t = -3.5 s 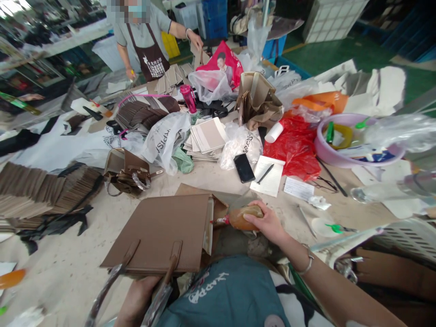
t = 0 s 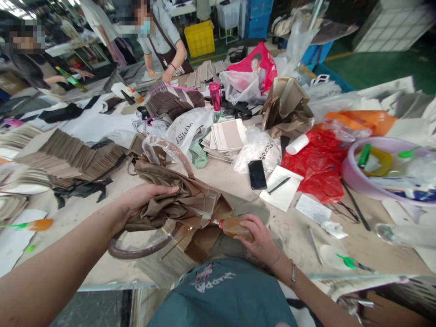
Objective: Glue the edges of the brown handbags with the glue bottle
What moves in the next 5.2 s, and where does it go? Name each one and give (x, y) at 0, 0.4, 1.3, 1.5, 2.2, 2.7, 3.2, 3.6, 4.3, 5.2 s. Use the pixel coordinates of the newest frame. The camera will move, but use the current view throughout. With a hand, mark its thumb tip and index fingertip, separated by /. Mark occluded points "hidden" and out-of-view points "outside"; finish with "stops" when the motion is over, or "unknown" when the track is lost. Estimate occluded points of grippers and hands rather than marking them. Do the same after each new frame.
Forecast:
brown handbag: (176, 202) (174, 202) (175, 194) (177, 193) (177, 191) (177, 189) (177, 190) (177, 189) (177, 191) (179, 184)
amber glue bottle with red nozzle: (236, 228) (236, 223) (237, 220) (241, 211) (240, 214) (242, 209) (243, 214) (239, 218) (238, 219) (244, 203)
left hand: (181, 191)/(181, 193) (178, 190)/(178, 193) (181, 183)/(182, 185) (182, 181)/(182, 184) (183, 179)/(184, 183) (183, 178)/(184, 183) (182, 178)/(183, 181) (183, 178)/(184, 181) (181, 178)/(183, 182) (187, 168)/(188, 172)
right hand: (238, 235)/(239, 223) (240, 232)/(241, 222) (240, 227)/(241, 217) (243, 217)/(247, 208) (243, 216)/(247, 208) (245, 213)/(250, 205) (245, 217)/(249, 209) (242, 219)/(245, 212) (241, 221)/(245, 213) (245, 207)/(250, 198)

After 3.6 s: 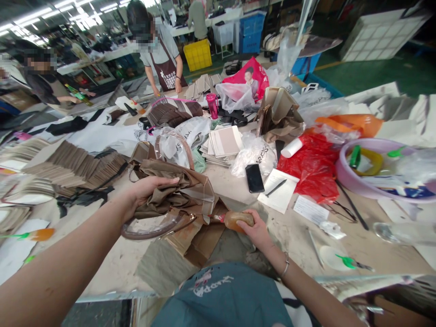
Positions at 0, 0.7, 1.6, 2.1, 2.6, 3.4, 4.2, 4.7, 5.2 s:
brown handbag: (176, 193) (176, 194) (178, 187) (179, 187) (181, 186) stops
amber glue bottle with red nozzle: (237, 221) (236, 222) (241, 205) (244, 192) (247, 181) (246, 183) (244, 187) (246, 177) (249, 187)
left hand: (181, 182)/(182, 185) (180, 182)/(182, 185) (186, 173)/(186, 176) (187, 172)/(190, 176) stops
right hand: (240, 221)/(243, 215) (240, 224)/(243, 216) (242, 209)/(247, 200) (246, 198)/(253, 188) (246, 189)/(257, 178) (244, 190)/(254, 179) (243, 194)/(252, 182) (243, 185)/(254, 173) (248, 192)/(258, 182)

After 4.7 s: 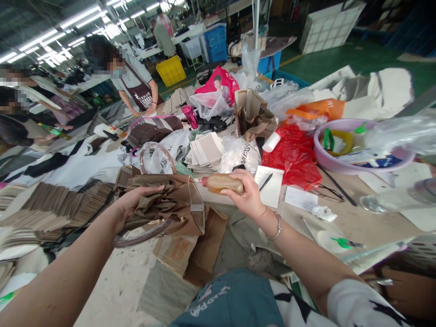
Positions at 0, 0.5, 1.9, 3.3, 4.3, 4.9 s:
amber glue bottle with red nozzle: (223, 184) (229, 192) (226, 199) (226, 204) (227, 206) (227, 202)
right hand: (222, 192)/(229, 178) (229, 198)/(237, 185) (227, 205)/(231, 192) (228, 207)/(230, 197) (231, 209)/(232, 199) (229, 205)/(232, 195)

